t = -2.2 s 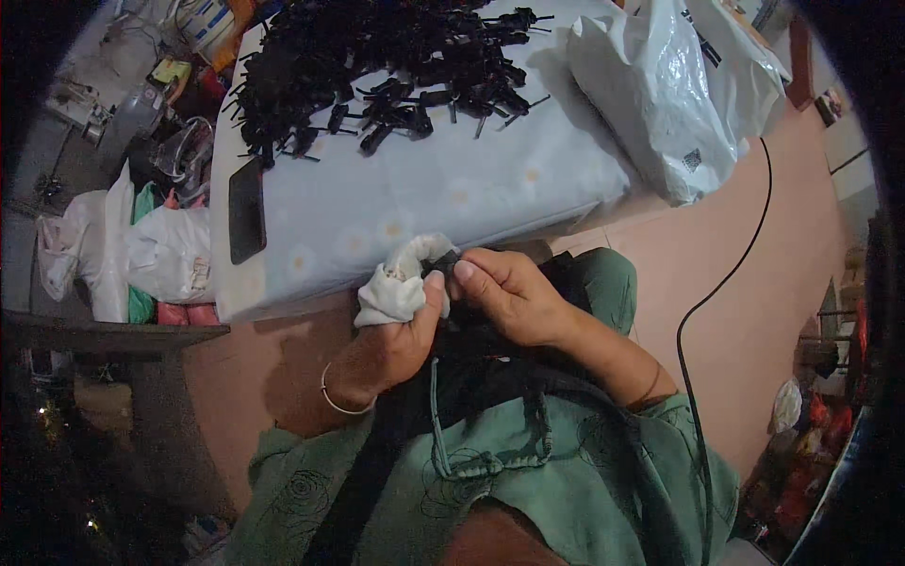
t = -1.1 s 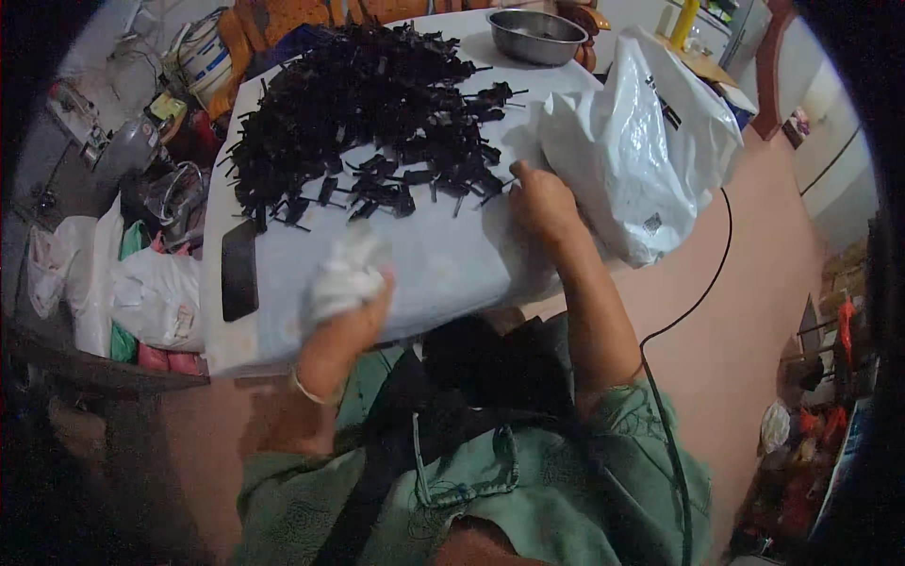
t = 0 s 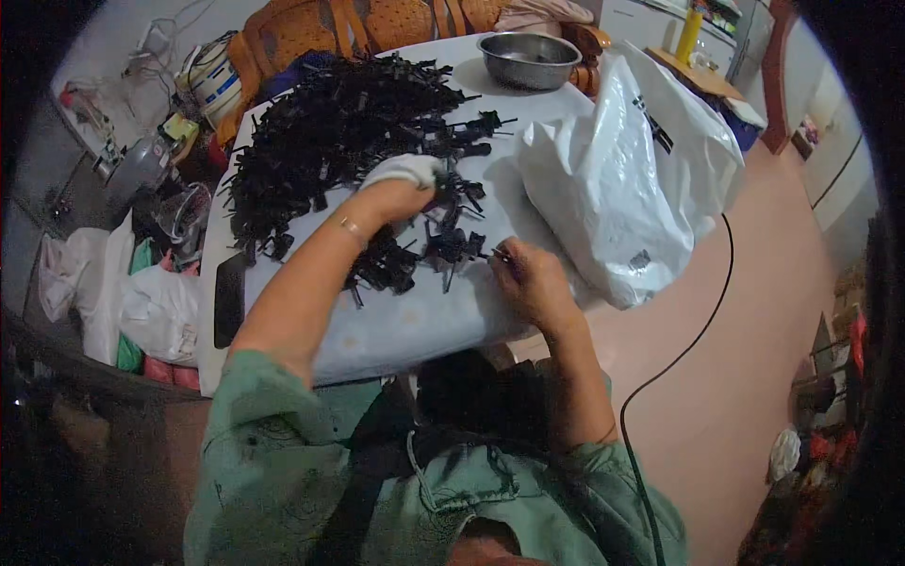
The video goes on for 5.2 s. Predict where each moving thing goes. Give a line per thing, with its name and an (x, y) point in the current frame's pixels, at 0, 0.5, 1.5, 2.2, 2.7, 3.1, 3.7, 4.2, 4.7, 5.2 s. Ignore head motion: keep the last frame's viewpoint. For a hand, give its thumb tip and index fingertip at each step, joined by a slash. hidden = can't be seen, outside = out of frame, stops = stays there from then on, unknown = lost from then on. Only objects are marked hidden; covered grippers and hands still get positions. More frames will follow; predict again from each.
black plastic part: (471, 248) (451, 266) (300, 328) (340, 340) (346, 346) (332, 328) (365, 347) hidden hidden hidden
black plastic part: hidden hidden (441, 268) (441, 268) (441, 268) (441, 268) (441, 268) (448, 274) (421, 339) (399, 382)
bunch of black plastic parts: (431, 233) (400, 246) stops
left hand: (432, 190)/(435, 170) (360, 270)/(366, 247) (346, 341)/(350, 323) (373, 351)/(372, 316) (380, 353)/(374, 333) (364, 335)/(363, 306) (392, 360)/(395, 338) (397, 345)/(400, 322) (388, 344)/(396, 320) (383, 397)/(393, 369)
right hand: (492, 264)/(500, 260) (471, 249)/(479, 246) (346, 318)/(365, 325) (382, 335)/(395, 347) (382, 341)/(392, 358) (403, 358)/(404, 350) (398, 351)/(410, 363) (482, 286)/(493, 284) (446, 320)/(453, 335) (415, 347)/(410, 360)

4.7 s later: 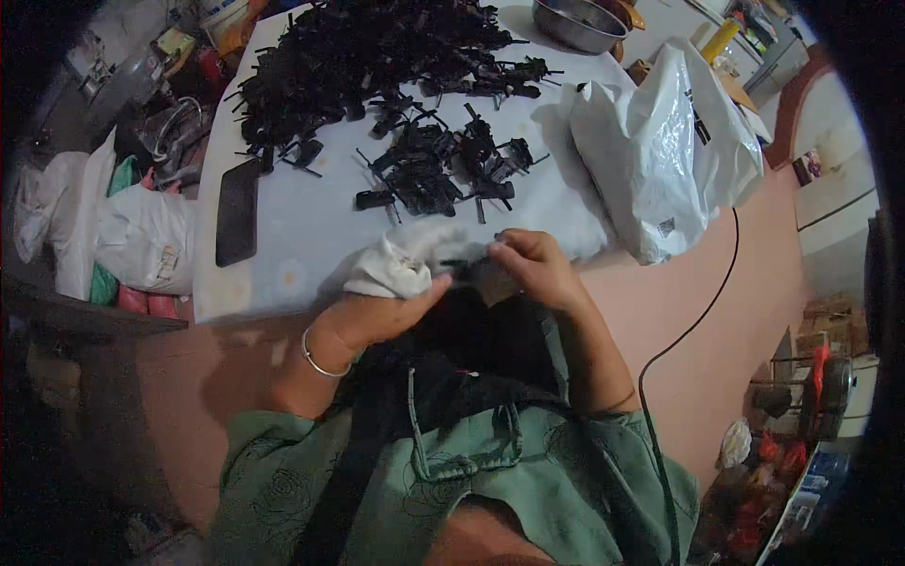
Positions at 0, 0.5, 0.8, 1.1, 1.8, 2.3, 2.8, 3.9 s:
black plastic part: (468, 263) (465, 305) (452, 301) (435, 244) (429, 267) (433, 261) (435, 266) (447, 274)
left hand: (441, 264)/(451, 240) (445, 320)/(458, 290) (445, 314)/(457, 291) (428, 251)/(428, 235) (432, 275)/(429, 254) (436, 279)/(441, 245) (437, 285)/(447, 259) (448, 301)/(449, 292)
right hand: (489, 247)/(491, 263) (462, 271)/(452, 284) (455, 266)/(452, 278) (434, 281)/(455, 274) (442, 268)/(443, 281) (444, 283)/(449, 274) (451, 272)/(468, 272) (448, 285)/(456, 298)

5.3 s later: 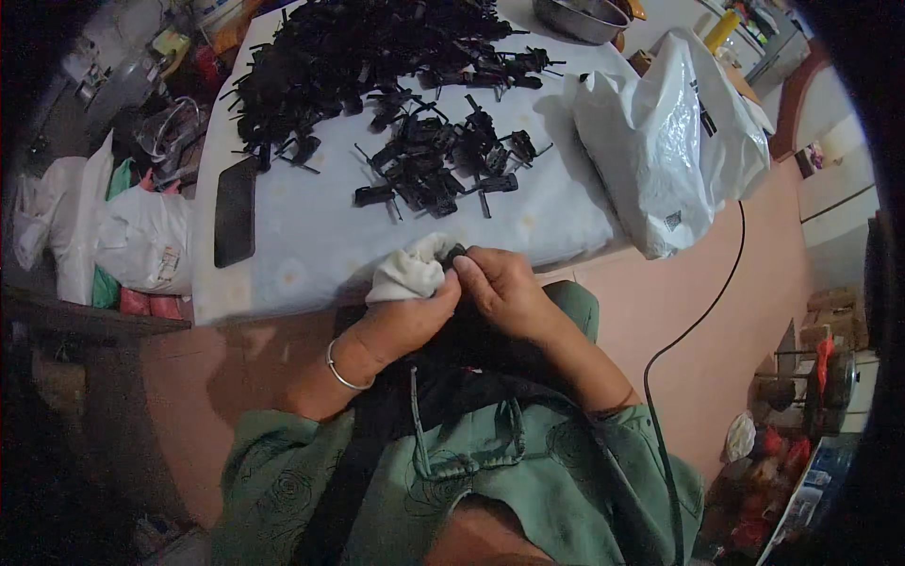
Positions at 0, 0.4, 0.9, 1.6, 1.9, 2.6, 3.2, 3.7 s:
black plastic part: (499, 183) (499, 183) (499, 183) (499, 183) (499, 183) (457, 239) (452, 260) (453, 268)
left hand: (454, 272)/(452, 257) (445, 268)/(446, 253) (448, 285)/(459, 257) (443, 277)/(450, 261) (456, 299)/(456, 288) (429, 240)/(447, 240) (455, 275)/(455, 258) (451, 283)/(454, 270)
right hand: (459, 261)/(469, 276) (456, 262)/(454, 274) (457, 272)/(465, 265) (454, 276)/(460, 285) (451, 279)/(454, 294) (484, 278)/(493, 268) (464, 261)/(471, 270) (454, 267)/(450, 286)

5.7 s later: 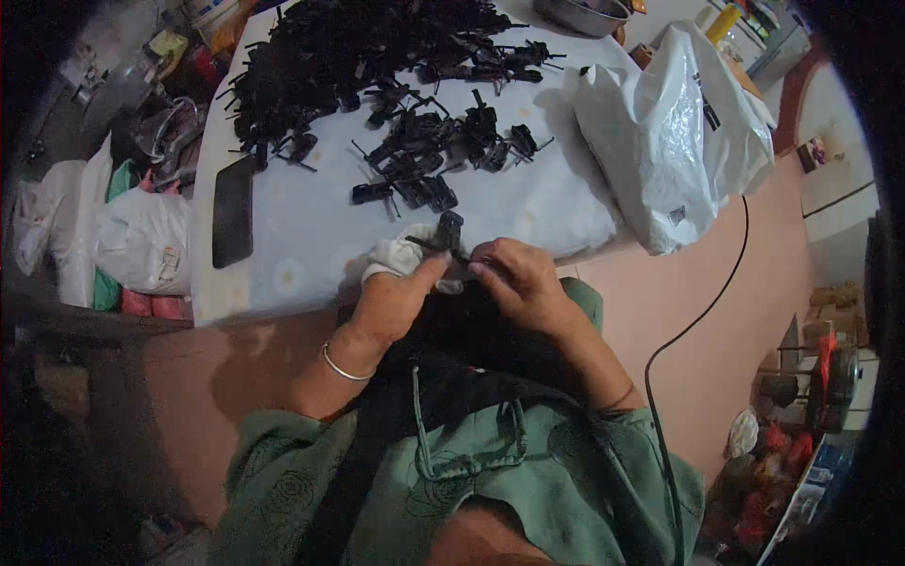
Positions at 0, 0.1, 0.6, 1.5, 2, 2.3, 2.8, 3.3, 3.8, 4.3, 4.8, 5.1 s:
black plastic part: (448, 233) (452, 232) (449, 260) (422, 240) (446, 260) (444, 267) hidden hidden hidden hidden hidden hidden
black plastic part: (440, 194) (440, 194) (440, 194) (440, 194) (440, 194) (440, 194) (491, 205) (462, 263) (443, 260) (446, 260) (419, 238) (436, 254)
left hand: (436, 249)/(446, 244) (432, 244)/(441, 240) (454, 275)/(454, 246) (428, 251)/(429, 237) (448, 280)/(453, 252) (445, 282)/(447, 258) (428, 255)/(433, 245) (452, 270)/(459, 254) (445, 269)/(448, 250) (444, 278)/(446, 258) (424, 250)/(428, 226) (438, 270)/(443, 240)
right hand: (484, 262)/(483, 253) (479, 269)/(480, 259) (459, 255)/(480, 260) (469, 269)/(471, 260) (451, 274)/(464, 283) (454, 260)/(467, 268) (491, 220)/(513, 211) (468, 260)/(470, 246) (456, 256)/(468, 265) (446, 261)/(449, 279) (459, 274)/(463, 264) (448, 271)/(454, 280)

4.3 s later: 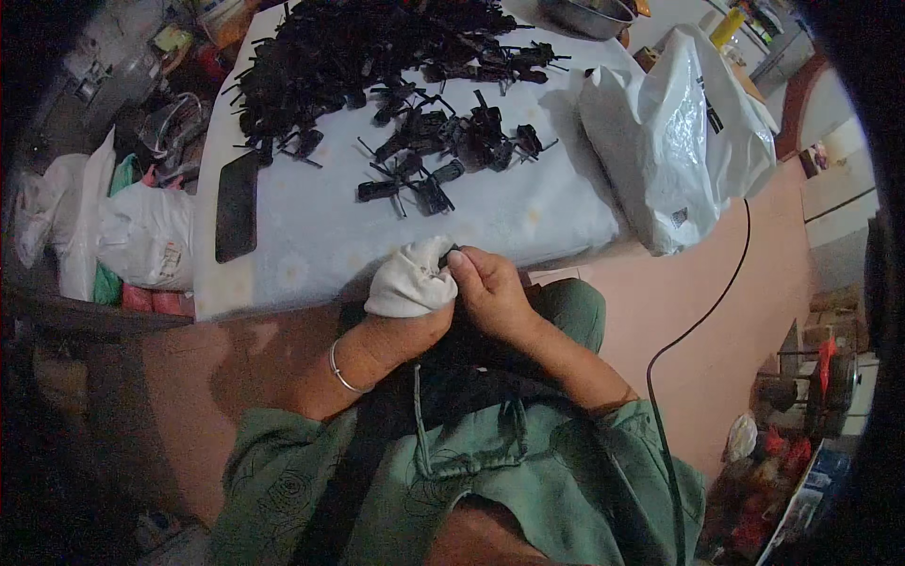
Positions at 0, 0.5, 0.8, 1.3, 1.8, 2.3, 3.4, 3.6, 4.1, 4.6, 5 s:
black plastic part: (448, 258) (421, 235) (438, 252) (435, 258) hidden hidden hidden hidden hidden hidden hidden
black plastic part: (447, 171) (447, 171) (447, 171) (447, 171) (445, 177) (430, 232) (449, 257) (443, 257) (441, 254) (434, 254) (423, 260)
left hand: (446, 276)/(448, 256) (426, 248)/(430, 224) (440, 268)/(445, 238) (444, 279)/(447, 257) (423, 250)/(427, 240) (425, 236)/(426, 225) (440, 271)/(447, 250) (444, 270)/(444, 247) (439, 269)/(439, 238) (435, 277)/(439, 248) (434, 277)/(429, 253)
right hand: (448, 259)/(450, 277) (461, 273)/(465, 262) (450, 269)/(455, 278) (441, 265)/(453, 282) (462, 212)/(471, 204) (441, 272)/(459, 262) (447, 257)/(445, 280) (452, 259)/(446, 280) (453, 271)/(459, 268) (439, 267)/(448, 276) (428, 264)/(437, 279)

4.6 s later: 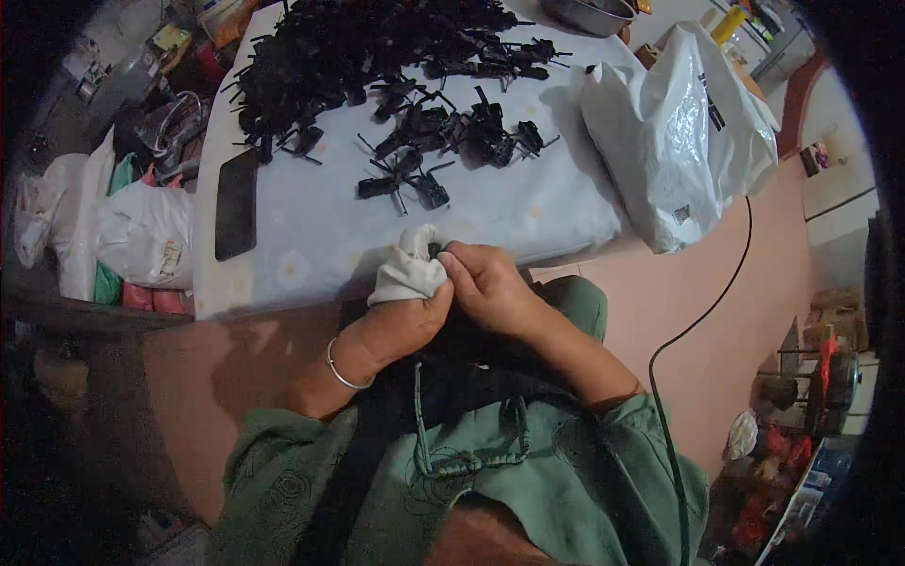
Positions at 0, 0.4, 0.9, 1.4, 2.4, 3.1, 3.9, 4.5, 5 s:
black plastic part: (431, 191) (431, 191) (434, 194) (465, 240) (442, 245) (441, 262) (434, 260) (426, 265) hidden
black plastic part: hidden hidden hidden (453, 224) (427, 202) (427, 202) (427, 202) (427, 202) (456, 192)
left hand: (436, 274)/(440, 245) (435, 274)/(431, 250) (449, 281)/(455, 259) (434, 239)/(438, 220) (446, 261)/(449, 235) (441, 278)/(442, 254) (439, 276)/(443, 240) (431, 290)/(434, 278) (418, 267)/(422, 256)
right hand: (441, 264)/(450, 274) (430, 261)/(438, 276) (443, 214)/(464, 196) (477, 257)/(490, 234) (457, 275)/(470, 260) (448, 264)/(455, 282) (450, 274)/(456, 274) (431, 274)/(438, 285) (452, 197)/(466, 195)

